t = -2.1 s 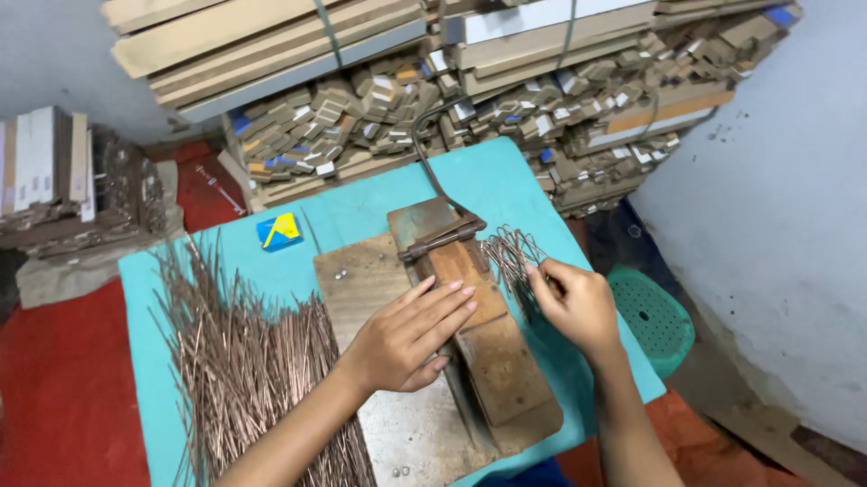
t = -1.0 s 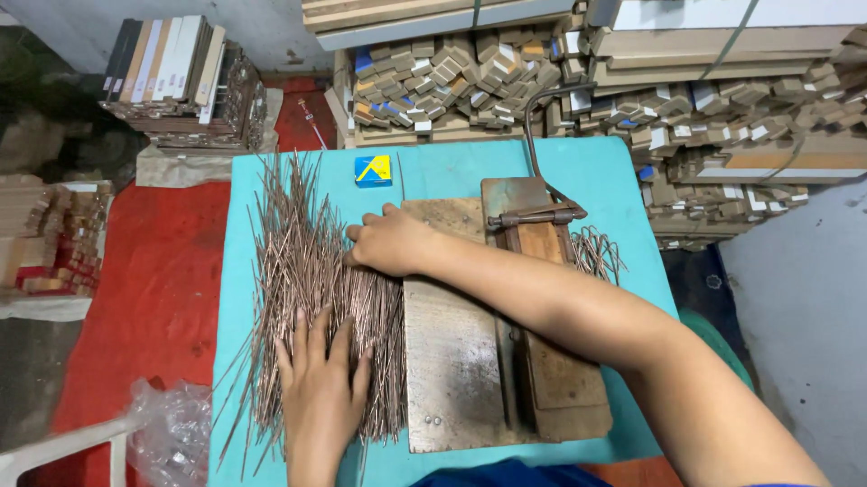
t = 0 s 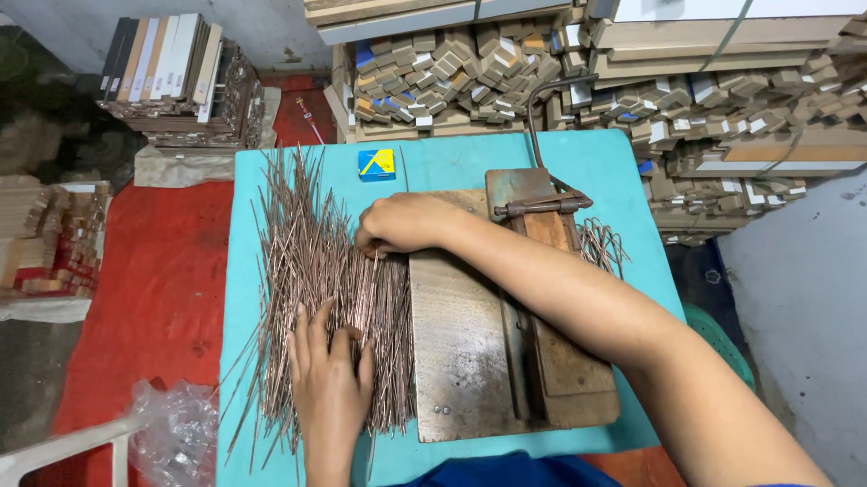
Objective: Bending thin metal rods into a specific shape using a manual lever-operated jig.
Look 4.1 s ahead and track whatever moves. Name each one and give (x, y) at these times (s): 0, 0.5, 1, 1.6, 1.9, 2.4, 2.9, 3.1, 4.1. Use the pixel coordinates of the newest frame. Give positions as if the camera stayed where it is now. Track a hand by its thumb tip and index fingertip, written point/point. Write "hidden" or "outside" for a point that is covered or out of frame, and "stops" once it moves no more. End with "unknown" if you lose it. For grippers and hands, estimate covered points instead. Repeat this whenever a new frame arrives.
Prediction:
few thin copper rods: hidden (367, 289) (358, 269) (458, 183) (481, 182) (482, 203) (480, 201) (485, 191) (548, 116)
left hand: (369, 346)/(356, 337) (359, 342)/(356, 340) (360, 327)/(362, 318) (444, 245)/(446, 237) (462, 240)/(465, 229) (468, 253)/(469, 244) (465, 253)/(469, 248) (471, 249)/(475, 243) (515, 231)/(538, 201)
right hand: (384, 245)/(385, 252) (373, 251)/(367, 254) (362, 225)/(351, 218) (442, 208)/(431, 191) (470, 200)/(470, 198) (468, 215)/(470, 216) (465, 216)/(466, 212) (469, 210)/(474, 208) (545, 88)/(547, 89)

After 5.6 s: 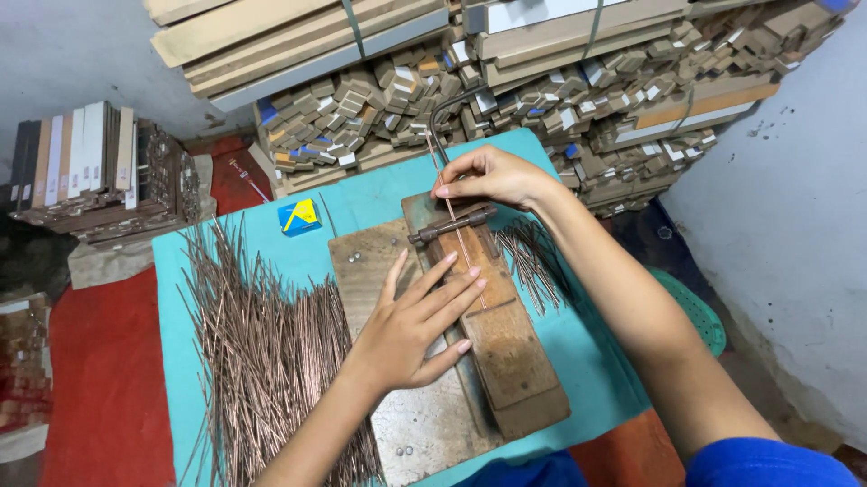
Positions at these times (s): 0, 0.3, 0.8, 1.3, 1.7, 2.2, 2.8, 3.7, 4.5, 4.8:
curved metal jig lever: (432, 127) (432, 127) (436, 129) (431, 78) (440, 12) (504, 71) (592, 239) (490, 55) (437, 131) (437, 134)
few thin copper rods: (454, 219) (454, 221) (448, 205) (444, 203) (450, 209) (462, 247) (475, 274) (476, 261) stops
left hand: (469, 344)/(486, 286) (472, 346)/(482, 285) (483, 357)/(485, 284) (484, 359)/(482, 280) (483, 357)/(481, 281) (481, 359)/(483, 287) (483, 359)/(484, 290) (492, 360)/(487, 288) stops
right hand: (435, 195)/(437, 191) (441, 194)/(433, 194) (439, 146)/(438, 161) (417, 96)/(421, 107) (428, 41)/(428, 36) (512, 85)/(519, 69) (589, 339)/(597, 326) (473, 72)/(488, 30) (423, 151)/(431, 136) (454, 135)/(456, 121)

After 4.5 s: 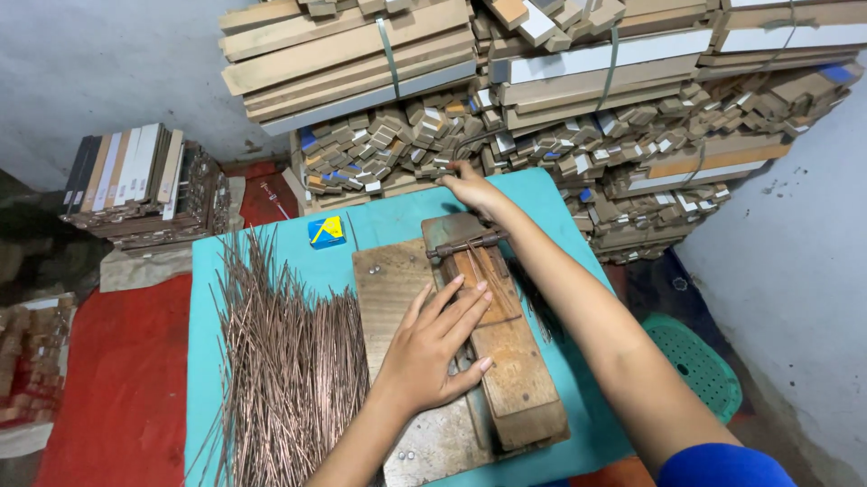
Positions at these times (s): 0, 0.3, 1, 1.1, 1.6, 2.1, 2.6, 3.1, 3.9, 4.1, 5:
few thin copper rods: (480, 268) (477, 269) (472, 270) (476, 268) (477, 259) (459, 191) (557, 237) (546, 286) (547, 275) hidden hidden
left hand: (490, 360)/(488, 297) (488, 360)/(484, 297) (489, 357)/(482, 296) (489, 356)/(483, 296) (497, 366)/(482, 288) (493, 368)/(483, 291) (494, 363)/(483, 293) (491, 362)/(483, 293) (487, 355)/(475, 290) (487, 353)/(450, 284) (483, 362)/(437, 298)
right hand: (438, 178)/(447, 166) (467, 164)/(469, 152) (489, 319)/(516, 334) (488, 317)/(504, 327) (503, 297)/(517, 322) (485, 212)/(499, 237) (587, 270)/(584, 303) (561, 314)/(571, 338) (565, 297)/(567, 295) (551, 280)/(549, 251) (478, 295)/(484, 251)

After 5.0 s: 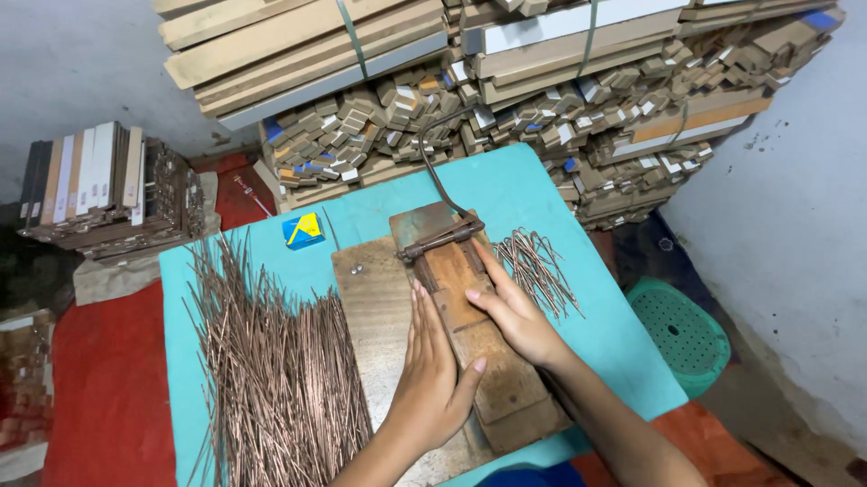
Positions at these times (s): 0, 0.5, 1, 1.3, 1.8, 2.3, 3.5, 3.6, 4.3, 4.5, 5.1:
few thin copper rods: hidden hidden hidden hidden hidden hidden (286, 321) (282, 320) (256, 300) (262, 294) (356, 288)
left hand: (481, 359)/(428, 296) (463, 356)/(414, 292) (309, 373)/(203, 359) (336, 358)/(289, 310) (339, 370)/(302, 332) (336, 383)/(294, 342) (314, 390)/(288, 353) (312, 391)/(283, 351) (287, 385)/(284, 354) (290, 380)/(297, 363) (358, 362)/(361, 345)
right hand: (472, 291)/(474, 242) (486, 290)/(496, 234) (530, 294)/(617, 280) (499, 285)/(552, 271) (368, 299)/(344, 269) (328, 307)/(322, 307) (277, 305)/(280, 301) (274, 301)/(275, 298) (230, 263)/(232, 263) (240, 247)/(237, 251) (341, 295)/(336, 293)

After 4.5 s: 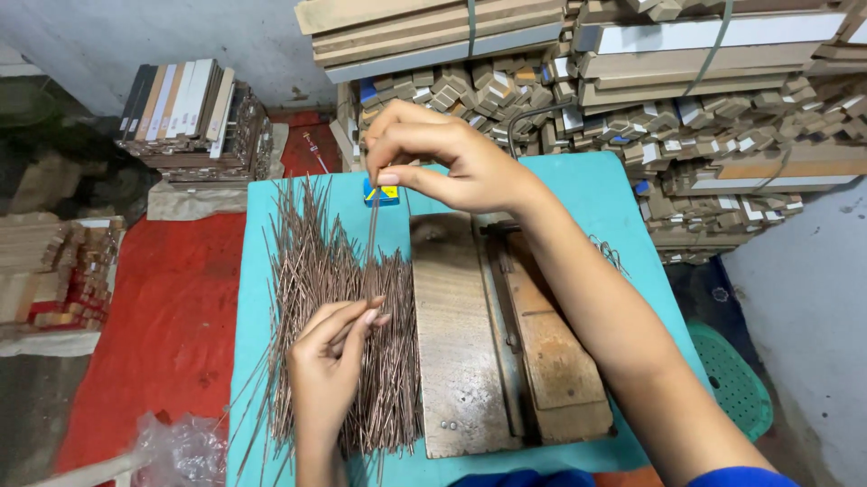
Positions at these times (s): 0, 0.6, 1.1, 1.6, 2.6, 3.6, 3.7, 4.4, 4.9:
few thin copper rods: (373, 230) (464, 242) (469, 258) (472, 262) (470, 273) (473, 277) (475, 276) (477, 304) (511, 216)
left hand: (369, 318)/(377, 304) (441, 314)/(447, 300) (458, 328)/(463, 315) (457, 326)/(463, 319) (459, 329)/(458, 317) (457, 320)/(464, 313) (455, 320)/(462, 314) (453, 339)/(461, 330) (478, 307)/(484, 295)
right hand: (381, 177)/(372, 181) (460, 242)/(452, 240) (465, 265)/(469, 268) (467, 271)/(465, 268) (454, 295)/(485, 297) (463, 285)/(468, 293) (467, 288)/(473, 293) (465, 309)/(462, 313) (497, 234)/(501, 226)

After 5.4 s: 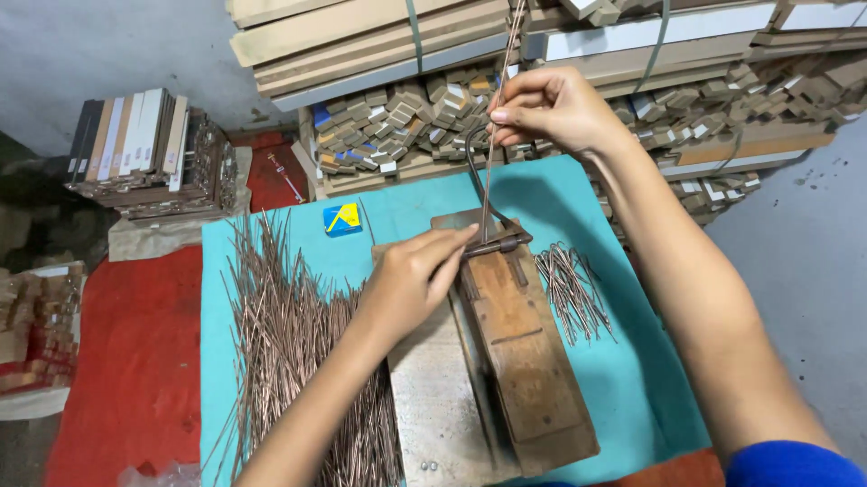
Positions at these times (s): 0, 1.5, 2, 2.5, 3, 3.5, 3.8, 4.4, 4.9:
curved metal jig lever: (469, 146) (469, 146) (469, 146) (469, 146) (469, 146) (465, 101) (485, 37) (618, 204) (640, 276)
few thin copper rods: (494, 122) (477, 242) (473, 235) (473, 233) (472, 228) (471, 222) (476, 225) (492, 281) (502, 298)
left hand: (461, 255)/(476, 229) (480, 343)/(504, 296) (484, 351)/(503, 310) (488, 369)/(506, 310) (493, 369)/(506, 305) (497, 374)/(504, 302) stops
right hand: (493, 118)/(491, 113) (469, 212)/(467, 208) (464, 219)/(461, 215) (463, 218)/(459, 218) (492, 149)/(489, 160) (448, 99)/(449, 109) (478, 33)/(473, 43) (651, 330)/(652, 327) (649, 410)/(646, 399)

